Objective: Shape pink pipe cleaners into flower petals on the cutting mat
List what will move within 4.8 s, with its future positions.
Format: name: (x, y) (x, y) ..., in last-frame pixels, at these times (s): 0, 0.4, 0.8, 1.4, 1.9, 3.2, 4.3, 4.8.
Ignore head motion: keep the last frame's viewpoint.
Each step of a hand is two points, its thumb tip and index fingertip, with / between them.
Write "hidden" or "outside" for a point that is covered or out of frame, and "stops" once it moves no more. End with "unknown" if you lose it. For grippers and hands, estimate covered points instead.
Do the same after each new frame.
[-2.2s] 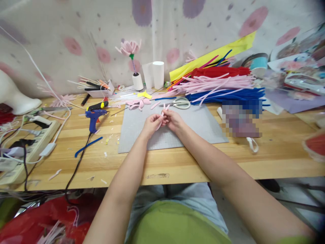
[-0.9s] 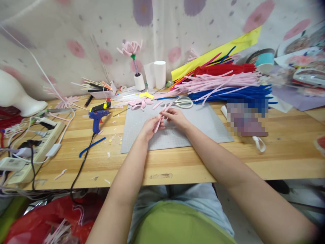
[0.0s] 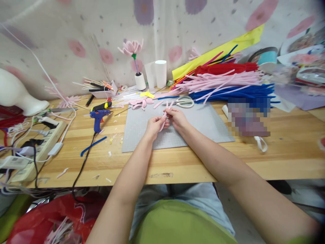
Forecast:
pink pipe cleaner petal: (165, 117) (164, 118) (160, 118) (158, 120) (159, 121) (158, 122) (158, 119) (158, 125)
left hand: (167, 116)/(166, 119) (166, 116)/(166, 118) (161, 116)/(164, 117) (159, 118)/(160, 118) (161, 118)/(163, 118) (161, 119)/(161, 118) (160, 112)/(161, 115) (162, 117)/(161, 120)
right hand: (164, 109)/(165, 112) (163, 109)/(164, 111) (161, 111)/(163, 114) (161, 117)/(158, 116) (160, 114)/(162, 116) stops

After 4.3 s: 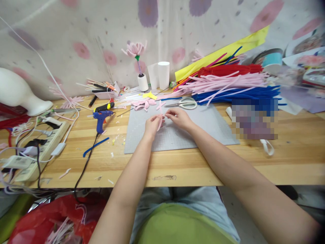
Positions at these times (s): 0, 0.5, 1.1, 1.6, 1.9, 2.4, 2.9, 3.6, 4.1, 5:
pink pipe cleaner petal: (161, 120) (161, 127) (158, 123) (158, 123) (157, 122) (158, 122) (158, 122) (163, 123) stops
left hand: (163, 114)/(164, 117) (165, 119)/(164, 122) (156, 114)/(158, 117) (155, 112)/(155, 115) (156, 111)/(155, 114) (154, 112)/(153, 114) (157, 112)/(155, 115) (160, 115)/(161, 114) (162, 116)/(161, 118) (166, 115)/(167, 120)
right hand: (166, 115)/(166, 118) (165, 116)/(165, 119) (159, 121)/(161, 124) (158, 121)/(160, 124) (157, 121)/(161, 126) (157, 123)/(162, 127) (158, 120)/(159, 123) (162, 123)/(166, 127) (163, 123)/(165, 127) (163, 120)/(166, 127)

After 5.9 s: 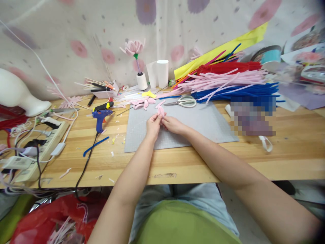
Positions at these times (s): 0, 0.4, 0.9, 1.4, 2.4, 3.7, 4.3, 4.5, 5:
pink pipe cleaner petal: (161, 113) (162, 115) (168, 119) (167, 118) (166, 117) (166, 119) stops
left hand: (163, 113)/(166, 112) (163, 114)/(165, 116) (172, 120)/(171, 122) (170, 119)/(169, 122) (169, 118)/(168, 121) (166, 118)/(168, 121) (166, 118)/(169, 122) (163, 119)/(165, 123) (163, 121)/(164, 125)
right hand: (161, 119)/(162, 126) (161, 123)/(165, 127) (167, 112)/(168, 117) (168, 107)/(168, 116) (167, 113)/(166, 113) (167, 113)/(166, 114) (166, 114)/(166, 115) (167, 116)/(166, 118) (167, 117)/(165, 119)

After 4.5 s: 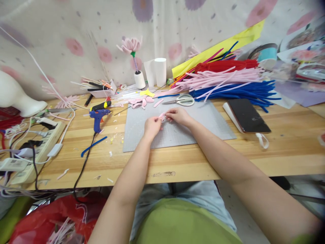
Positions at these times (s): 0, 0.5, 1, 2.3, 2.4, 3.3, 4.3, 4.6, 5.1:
left hand: (161, 118)/(164, 122) (161, 120)/(163, 124) (161, 119)/(163, 124) (166, 115)/(168, 119) (166, 115)/(167, 119) (166, 117)/(167, 121) (167, 119)/(168, 123) stops

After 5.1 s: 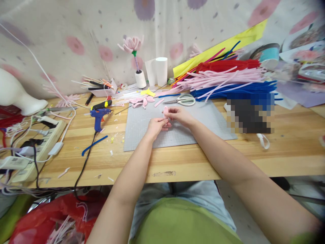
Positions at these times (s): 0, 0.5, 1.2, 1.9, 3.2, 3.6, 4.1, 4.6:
pink pipe cleaner petal: (166, 113) (164, 113) (156, 112) (163, 114) (156, 112) (165, 111) stops
left hand: (170, 119)/(170, 122) (169, 120)/(170, 122) (162, 112)/(162, 115) (167, 118)/(169, 120) (161, 116)/(162, 117) (169, 117)/(168, 121) (165, 115)/(162, 115) (166, 119)/(165, 120)
right hand: (164, 114)/(165, 115) (163, 117)/(164, 114) (162, 115)/(164, 117) (166, 117)/(166, 116) (161, 120)/(160, 120) (163, 114)/(165, 118) (164, 111)/(168, 115) (164, 113)/(167, 116)

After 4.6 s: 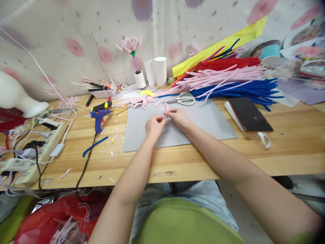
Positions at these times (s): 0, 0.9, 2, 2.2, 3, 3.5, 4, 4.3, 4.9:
pink pipe cleaner petal: (166, 110) (166, 111) (165, 111) (162, 110) (162, 111) (158, 110) (161, 111) (166, 111) (169, 112)
left hand: (166, 118)/(165, 120) (163, 114)/(164, 116) (165, 117)/(168, 119) (164, 116)/(167, 118) (164, 116)/(167, 117) (160, 113)/(164, 112) (162, 116)/(164, 120) (168, 117)/(169, 120) (167, 119)/(169, 119)

